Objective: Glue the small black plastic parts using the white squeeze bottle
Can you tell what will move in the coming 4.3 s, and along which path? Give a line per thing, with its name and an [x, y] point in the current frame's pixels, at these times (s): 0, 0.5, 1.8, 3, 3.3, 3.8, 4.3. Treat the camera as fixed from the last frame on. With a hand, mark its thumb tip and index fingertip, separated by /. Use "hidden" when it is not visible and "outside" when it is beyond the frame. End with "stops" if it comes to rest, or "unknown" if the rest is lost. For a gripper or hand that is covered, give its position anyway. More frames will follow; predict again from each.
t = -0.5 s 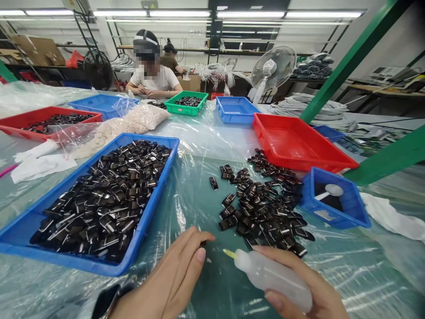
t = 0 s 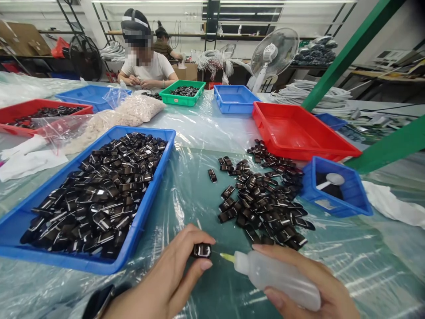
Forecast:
white squeeze bottle with yellow nozzle: hidden [273, 280] hidden [272, 274] [261, 235] [232, 226] [232, 226]
small black plastic part: [202, 251] [208, 263] [204, 268] [210, 259] [189, 222] [197, 236] [206, 250]
left hand: [204, 256]/[216, 244] [211, 270]/[224, 258] [218, 278]/[223, 257] [206, 262]/[219, 245] [188, 226]/[197, 215] [195, 238]/[205, 226] [198, 258]/[211, 240]

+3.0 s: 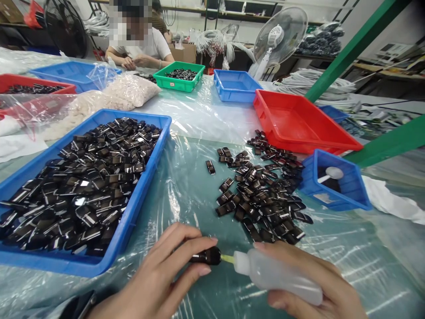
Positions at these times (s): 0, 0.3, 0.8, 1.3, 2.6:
white squeeze bottle with yellow nozzle: [276, 275] [262, 231] [231, 221] stops
small black plastic part: [207, 257] [185, 217] [193, 233] [202, 248] hidden
left hand: [203, 261]/[217, 242] [184, 221]/[194, 209] [191, 235]/[202, 222] [194, 257]/[209, 238] [117, 194]/[87, 146]
right hand: [262, 285]/[258, 249] [256, 239]/[250, 216] [225, 250]/[223, 243] [216, 251]/[204, 253] [235, 237]/[257, 196]

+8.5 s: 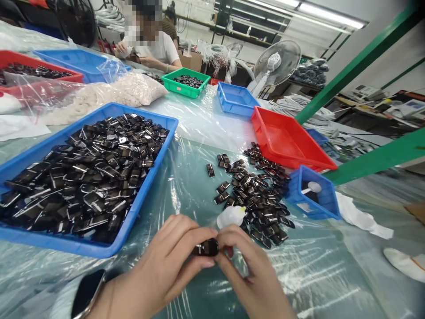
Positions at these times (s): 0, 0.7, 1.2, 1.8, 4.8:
white squeeze bottle with yellow nozzle: [230, 217] [230, 217] [230, 217] [263, 225] hidden
small black plastic part: [207, 248] [219, 281] hidden hidden hidden
small black plastic part: [222, 197] [222, 197] [222, 197] [215, 195] [214, 250]
left hand: [209, 257]/[217, 236] [228, 298]/[234, 270] [181, 191]/[183, 167] [224, 201]/[226, 204] [214, 254]/[223, 244]
right hand: [218, 245]/[213, 256] [229, 284]/[226, 263] [230, 228]/[244, 199] [262, 228]/[262, 210] unknown

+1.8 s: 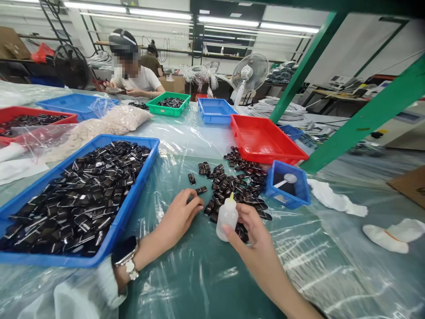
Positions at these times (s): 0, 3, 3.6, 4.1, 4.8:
white squeeze bottle with yellow nozzle: [227, 219] hidden hidden [233, 231] [206, 219]
small black plastic part: [193, 200] [182, 246] [181, 246] [172, 228] [171, 230]
left hand: [200, 205]/[203, 207] [181, 249]/[190, 240] [176, 249]/[189, 235] [168, 232]/[180, 219] [167, 235]/[178, 221]

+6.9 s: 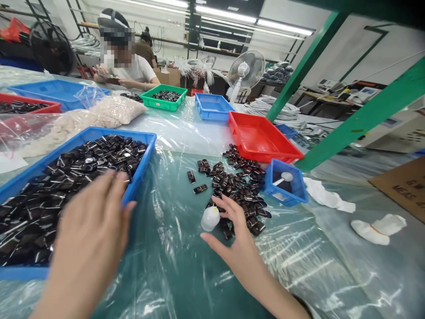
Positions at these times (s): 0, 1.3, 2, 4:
white squeeze bottle with yellow nozzle: [211, 219] [246, 226] [239, 236] [236, 260]
small black plastic part: [200, 189] [185, 217] [177, 229] [187, 264]
right hand: [209, 228]/[221, 200] [238, 226]/[239, 206] [235, 236]/[231, 216] [232, 265]/[230, 249]

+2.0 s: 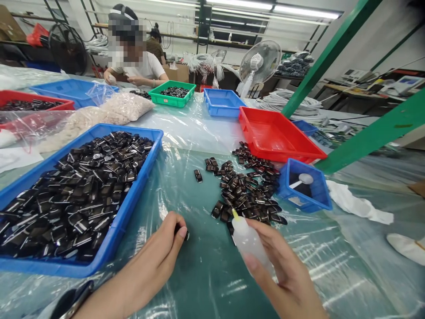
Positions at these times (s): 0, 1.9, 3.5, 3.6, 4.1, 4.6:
white squeeze bottle with yellow nozzle: [251, 247] [248, 276] [244, 262] [243, 263] [240, 262] [242, 230]
small black plastic part: [181, 232] [191, 272] [194, 269] [193, 269] [191, 265] [173, 220]
left hand: [187, 226]/[183, 241] [204, 286]/[198, 276] [199, 283]/[202, 267] [199, 281]/[201, 267] [199, 278]/[199, 263] [173, 223]/[179, 226]
right hand: [246, 246]/[242, 222] [242, 280]/[240, 259] [254, 270]/[244, 254] [253, 269]/[243, 253] [249, 268]/[240, 253] [245, 235]/[237, 218]

